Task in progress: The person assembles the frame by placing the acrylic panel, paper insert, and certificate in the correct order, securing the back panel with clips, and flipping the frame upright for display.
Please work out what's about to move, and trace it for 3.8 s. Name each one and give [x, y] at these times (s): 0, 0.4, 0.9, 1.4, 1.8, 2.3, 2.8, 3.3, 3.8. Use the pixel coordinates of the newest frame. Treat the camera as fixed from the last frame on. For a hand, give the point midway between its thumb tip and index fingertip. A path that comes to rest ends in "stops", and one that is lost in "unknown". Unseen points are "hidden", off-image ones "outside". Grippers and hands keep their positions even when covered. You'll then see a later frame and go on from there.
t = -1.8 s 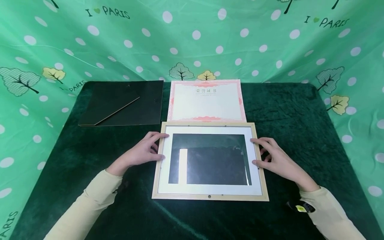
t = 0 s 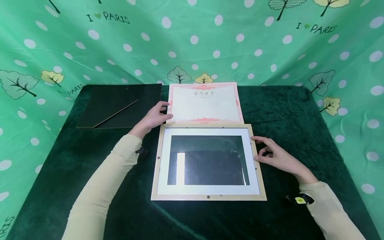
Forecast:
pink-bordered certificate with white back: [204, 103] [204, 103] [205, 103] [205, 103] [206, 103] [208, 105] [211, 106] [211, 108] [211, 110]
right hand: [253, 146] [257, 134] [248, 116] [241, 110] [242, 105] [243, 104] [249, 107] [250, 109] [251, 109]

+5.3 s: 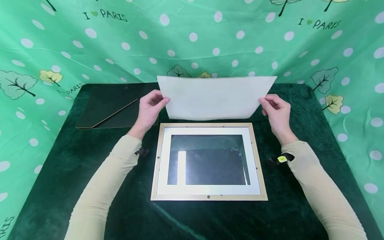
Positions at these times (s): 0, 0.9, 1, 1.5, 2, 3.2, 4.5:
pink-bordered certificate with white back: [215, 98] [214, 105] [214, 108] [216, 127] [215, 139] [210, 158] [210, 159]
left hand: [165, 97] [167, 96] [168, 99] [168, 117] [168, 132] [162, 153] [161, 156]
right hand: [260, 99] [260, 101] [259, 103] [261, 118] [257, 132] [252, 151] [250, 153]

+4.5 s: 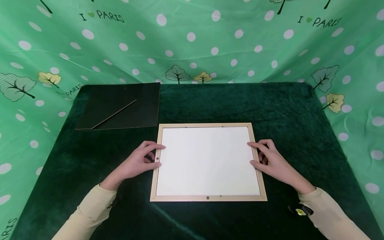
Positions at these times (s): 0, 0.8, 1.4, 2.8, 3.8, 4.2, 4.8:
pink-bordered certificate with white back: [208, 160] [208, 153] [207, 129] [207, 123] stops
light wooden picture frame: [208, 161] [208, 154] [208, 128] [208, 123] stops
left hand: [159, 157] [161, 149] [163, 125] [164, 117] [141, 107] [129, 108] [101, 108]
right hand: [249, 154] [252, 144] [249, 119] [246, 114] [230, 119] [221, 122] [198, 129]

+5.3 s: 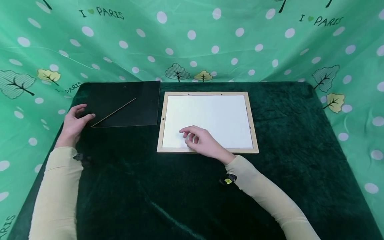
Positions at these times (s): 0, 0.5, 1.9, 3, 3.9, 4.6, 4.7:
black back panel with stand: [121, 104] [121, 104] [117, 103] [99, 86] [144, 101] [183, 120] [186, 121]
left hand: [85, 107] [82, 112] [68, 112] [39, 100] [87, 87] [137, 82] [143, 81]
right hand: [180, 137] [165, 143] [169, 144] [177, 141] [214, 114] [222, 96] [222, 93]

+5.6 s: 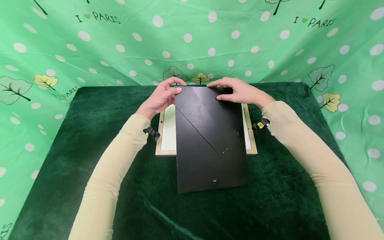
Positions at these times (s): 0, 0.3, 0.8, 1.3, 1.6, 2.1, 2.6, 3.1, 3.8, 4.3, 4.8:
black back panel with stand: [211, 136] [211, 140] [212, 140] [218, 117] [219, 103] [213, 92] [203, 92] [203, 100] [207, 115] [206, 119] [205, 119]
left hand: [180, 87] [185, 90] [190, 91] [174, 104] [164, 99] [162, 91] [153, 87] [156, 92] [165, 110] [165, 114] [163, 115]
right hand: [211, 91] [214, 96] [220, 100] [248, 85] [256, 80] [254, 81] [245, 89] [246, 99] [248, 114] [246, 117] [245, 118]

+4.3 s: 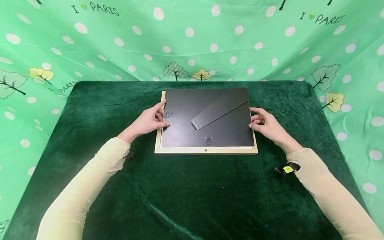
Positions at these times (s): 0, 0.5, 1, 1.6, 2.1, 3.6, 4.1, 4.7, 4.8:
left hand: [165, 112] [163, 113] [163, 115] [163, 116] [163, 117] [160, 121] [160, 120] [163, 120] [164, 120]
right hand: [248, 116] [247, 117] [243, 122] stops

